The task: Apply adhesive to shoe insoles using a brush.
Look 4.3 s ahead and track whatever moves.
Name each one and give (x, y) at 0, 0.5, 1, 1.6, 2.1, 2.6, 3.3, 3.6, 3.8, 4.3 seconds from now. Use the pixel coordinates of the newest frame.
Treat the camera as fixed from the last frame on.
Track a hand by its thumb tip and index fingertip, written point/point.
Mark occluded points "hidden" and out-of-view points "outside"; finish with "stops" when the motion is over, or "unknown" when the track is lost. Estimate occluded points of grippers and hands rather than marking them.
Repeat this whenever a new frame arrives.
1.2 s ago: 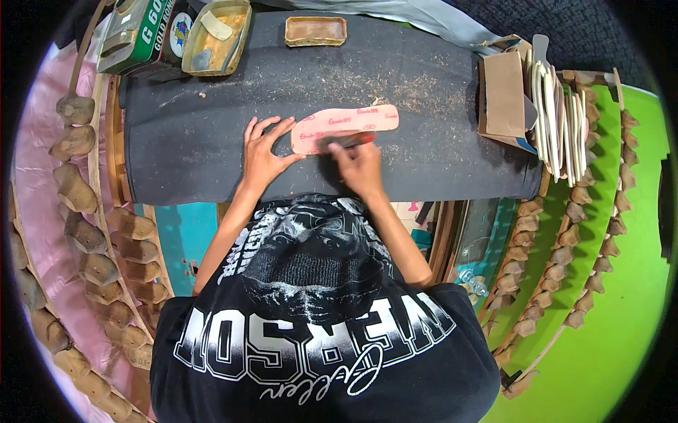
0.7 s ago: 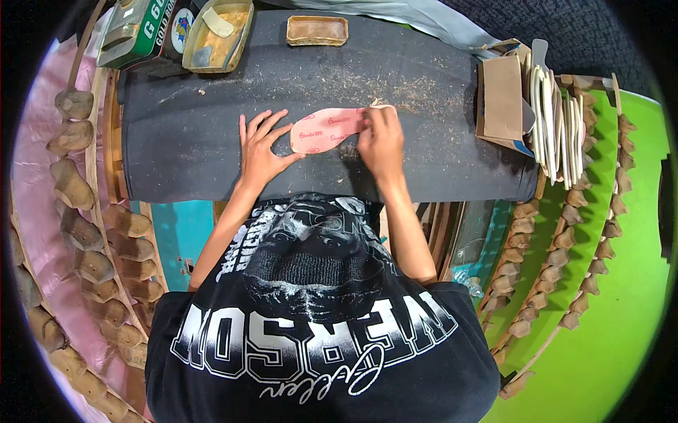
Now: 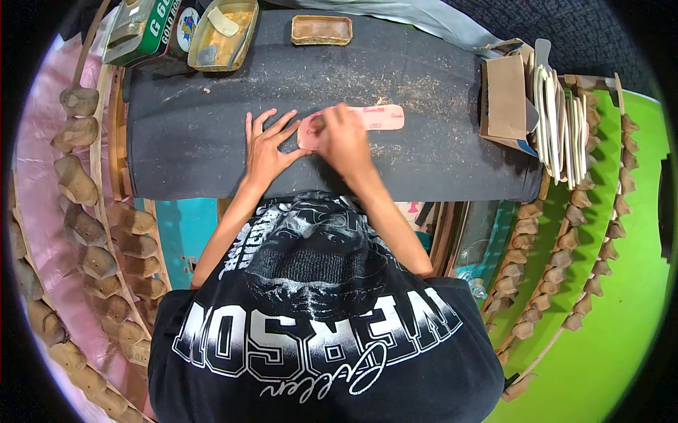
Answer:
red-tipped glue brush: (322, 123) (348, 109) (403, 97) (392, 109) (393, 122) (335, 138) (325, 125) (404, 107) (324, 136) (386, 42)
right hand: (329, 124)/(328, 118) (346, 109)/(349, 102) (390, 100)/(395, 96) (378, 115)/(380, 109) (377, 124)/(384, 126) (331, 144)/(334, 136) (316, 135)/(323, 129) (394, 110)/(397, 106) (330, 137)/(327, 128) (383, 37)/(376, 37)

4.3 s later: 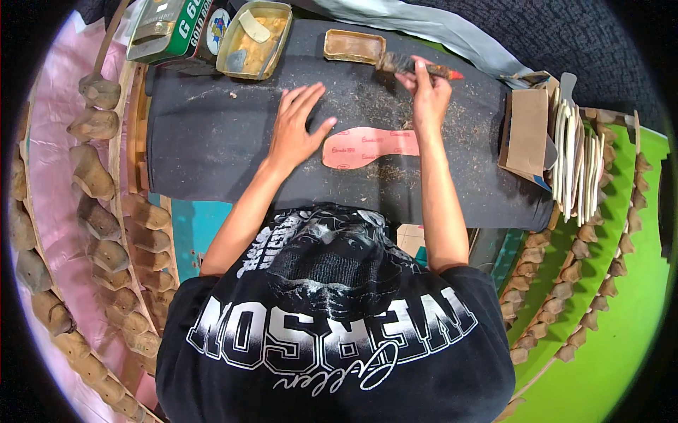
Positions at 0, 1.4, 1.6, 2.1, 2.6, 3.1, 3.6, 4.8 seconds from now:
pink and white shoe insole: (375, 144) (375, 143) (360, 154) (307, 268) (309, 310) (282, 306) (280, 285) (271, 285)
red-tipped glue brush: (417, 68) (389, 41) (389, 41) (389, 41) (389, 41) (389, 41) (389, 41) hidden
left hand: (333, 123)/(322, 90) (342, 172)/(335, 135) (337, 185)/(318, 152) (314, 288)/(287, 290) (317, 326)/(305, 323) (265, 313)/(260, 311) (263, 278)/(258, 273) (280, 282)/(264, 276)
right hand: (415, 62)/(408, 59) (419, 152)/(425, 129) (412, 147)/(410, 119) (334, 216)/(312, 208) (322, 271)/(309, 269) (314, 282)/(311, 276) (312, 279)/(310, 276) (313, 279)/(308, 271)

